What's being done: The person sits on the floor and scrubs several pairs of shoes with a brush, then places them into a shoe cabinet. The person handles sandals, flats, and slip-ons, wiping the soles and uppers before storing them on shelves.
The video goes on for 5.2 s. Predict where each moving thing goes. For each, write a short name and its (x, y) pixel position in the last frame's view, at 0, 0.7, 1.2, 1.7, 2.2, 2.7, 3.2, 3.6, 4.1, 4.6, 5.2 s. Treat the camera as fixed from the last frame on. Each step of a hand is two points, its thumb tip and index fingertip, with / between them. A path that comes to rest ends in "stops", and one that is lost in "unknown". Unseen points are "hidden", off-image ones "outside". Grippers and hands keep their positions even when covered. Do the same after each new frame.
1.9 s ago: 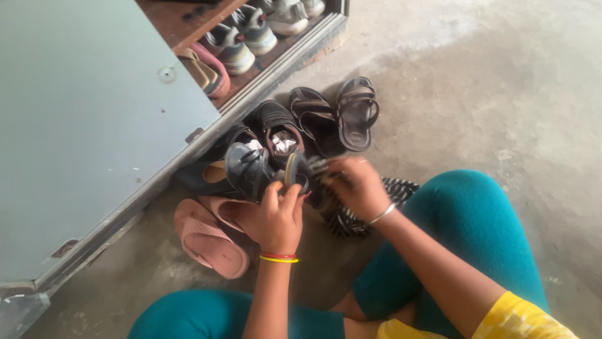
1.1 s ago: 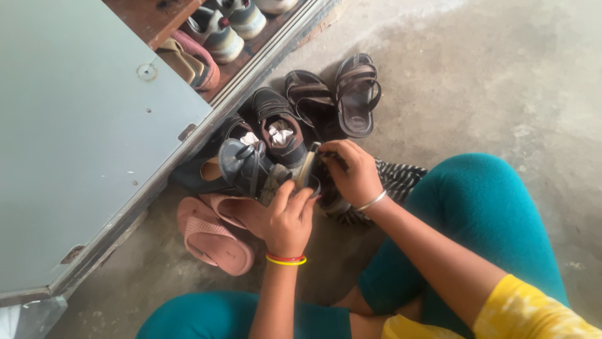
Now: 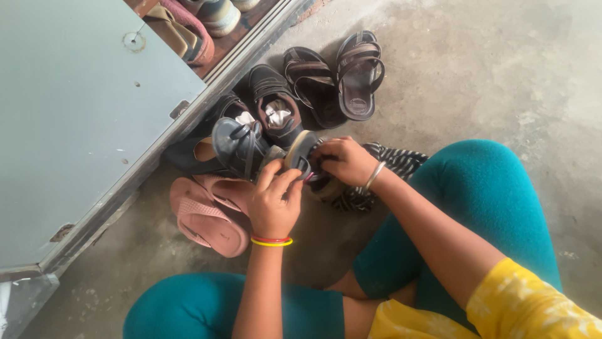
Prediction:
dark grey toe-loop sandal: (306, 160) (301, 158) (296, 157) (288, 152) (288, 149) (287, 150) (287, 153) (291, 153) (293, 160) (296, 161) (291, 162)
black and white striped cloth: (376, 175) (368, 183) (366, 176) (374, 171) (375, 173) (375, 173) (378, 169) (378, 170) (356, 172) (380, 167) (378, 171)
left hand: (300, 179)/(296, 170) (297, 170)/(290, 169) (294, 172)/(289, 168) (290, 173)/(288, 168) (291, 172)/(289, 166) (294, 173)/(268, 162) (291, 176)/(273, 154) (296, 175)/(277, 158) (280, 168)/(259, 158) (298, 170)/(242, 145) (281, 166)/(246, 138)
right hand: (322, 165)/(311, 157) (332, 149)/(318, 138) (329, 148)/(316, 136) (303, 175)/(293, 153) (302, 175)/(298, 142) (303, 184)/(293, 162) (299, 187)/(290, 170) (301, 178)/(298, 153) (352, 122)/(346, 118) (337, 169)/(334, 155) (334, 204)/(319, 179)

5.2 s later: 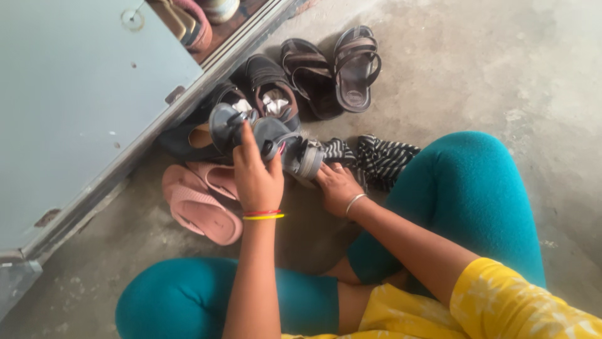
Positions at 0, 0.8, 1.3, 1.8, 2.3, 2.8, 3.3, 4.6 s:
dark grey toe-loop sandal: (287, 149) (278, 158) (282, 158) (281, 154) (279, 153) (279, 157) (280, 163) (281, 157)
left hand: (277, 153)/(243, 123) (271, 173)/(239, 144) (308, 174)/(230, 138) (297, 167)/(234, 134) (292, 173)/(238, 133) (293, 181)/(233, 136) (297, 187)/(231, 141) (304, 187)/(243, 139)
right hand: (327, 194)/(312, 170) (319, 207)/(311, 168) (327, 191)/(318, 170) (322, 222)/(317, 182) (321, 200)/(307, 166) (312, 209)/(296, 190) (341, 175)/(331, 151) (318, 158)/(316, 149)

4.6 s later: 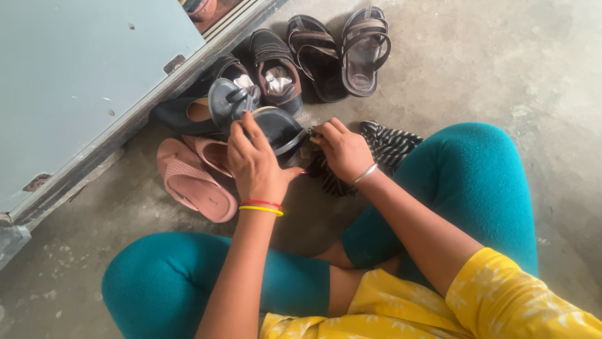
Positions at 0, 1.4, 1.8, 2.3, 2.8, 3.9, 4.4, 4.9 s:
black and white striped cloth: (373, 153) (347, 164) (345, 167) (343, 165) (362, 158) (376, 152) (373, 157) (375, 150)
left hand: (303, 169)/(242, 112) (306, 160)/(231, 116) (304, 166)/(269, 107) (303, 167)/(264, 108) (297, 165)/(258, 105) (304, 165)/(261, 107) stops
right hand: (318, 140)/(317, 131) (341, 134)/(331, 131) (329, 137)/(320, 141) (331, 133)/(328, 134) (322, 151)/(325, 145) (339, 144)/(330, 120) (337, 151)/(318, 133) (320, 156)/(295, 129)

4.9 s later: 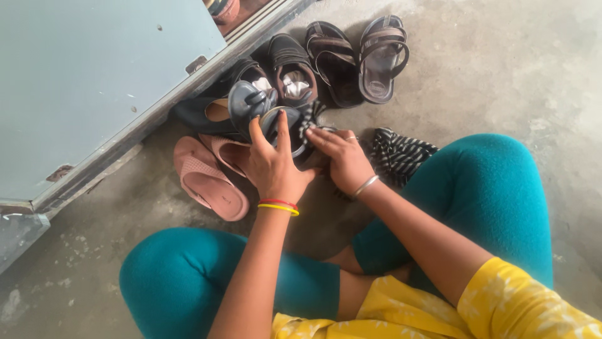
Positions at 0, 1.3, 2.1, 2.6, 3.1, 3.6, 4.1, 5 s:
dark grey toe-loop sandal: (294, 134) (301, 151) (290, 126) (295, 124) (297, 129) (299, 129) stops
black and white striped cloth: (388, 158) (373, 168) (382, 162) (384, 159) (393, 156) stops
left hand: (316, 171)/(281, 109) (274, 148)/(259, 118) (277, 146)/(272, 110) (280, 147)/(275, 109) (279, 146)/(276, 110) (279, 146)/(276, 110) (280, 146)/(278, 109) (281, 144)/(282, 108)
right hand: (332, 161)/(310, 133) (370, 131)/(367, 114) (295, 174)/(294, 137) (296, 174)/(294, 147) (301, 162)/(303, 136) (302, 165)/(305, 136) (304, 156)/(308, 127) (307, 146)/(315, 119)

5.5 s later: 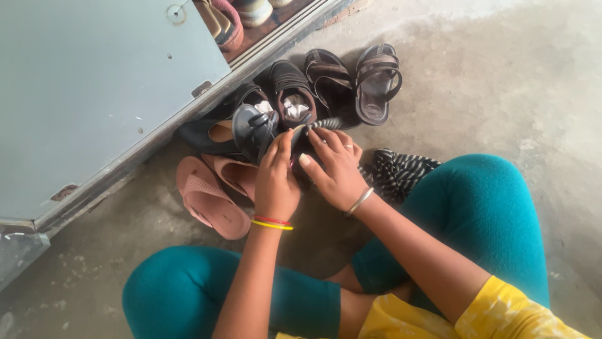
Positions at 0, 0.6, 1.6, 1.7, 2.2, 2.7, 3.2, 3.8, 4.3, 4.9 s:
dark grey toe-loop sandal: (300, 151) (299, 151) (298, 149) (298, 147) (305, 157) (307, 156) (308, 158) (310, 160) (311, 166) (306, 168)
black and white striped cloth: (388, 175) (382, 178) (375, 186) (377, 184) (386, 183) (389, 179) (388, 181) (385, 183) (392, 184) (400, 192)
left hand: (287, 163)/(289, 130) (282, 163)/(282, 132) (282, 167)/(281, 134) (281, 166)/(279, 133) (284, 166)/(284, 134) (283, 165)/(283, 133) (283, 167)/(284, 135) (283, 168)/(284, 136) (281, 168)/(277, 136) (292, 172)/(254, 141)
right hand: (310, 162)/(314, 137) (309, 168)/(313, 146) (299, 191)/(296, 171) (303, 189)/(299, 172) (327, 153)/(323, 141) (327, 148)/(316, 142) (333, 141)/(318, 143) (343, 135)/(322, 146) (344, 148)/(339, 159) (337, 209)/(342, 184)

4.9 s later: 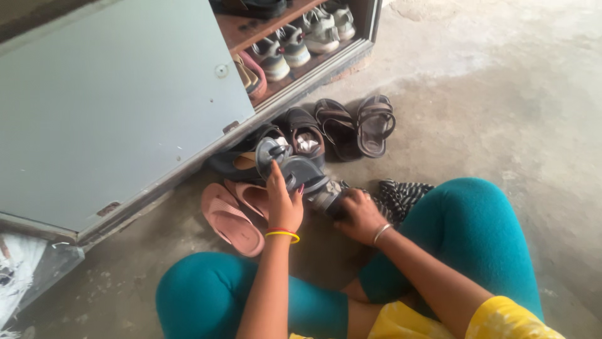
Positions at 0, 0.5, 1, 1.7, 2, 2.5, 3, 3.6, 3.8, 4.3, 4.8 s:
dark grey toe-loop sandal: (313, 185) (317, 180) (338, 167) (349, 167) (357, 160) (317, 60) (244, 23) hidden hidden hidden hidden
dark grey toe-loop sandal: (271, 158) (275, 159) (282, 167) (298, 185) (302, 185) (292, 120) (290, 103) (281, 33) (264, 18) (243, 17) (231, 16)
left hand: (302, 186)/(272, 159) (290, 193)/(276, 170) (305, 197)/(278, 179) (307, 204)/(286, 191) (308, 206)/(287, 192) (293, 139)/(272, 125) (291, 116)/(272, 103) (282, 39)/(256, 26) (271, 26)/(246, 3) (273, 52)/(271, 26) (257, 40)/(253, 19)
right hand: (340, 223)/(344, 201) (329, 212)/(343, 186) (345, 193)/(354, 181) (356, 186)/(353, 178) (358, 183)/(358, 175) (340, 91)/(337, 75) (249, 46)/(260, 23) (308, 72)/(302, 47) (276, 48)/(275, 31) (282, 50)/(279, 23) (299, 54)/(304, 20)

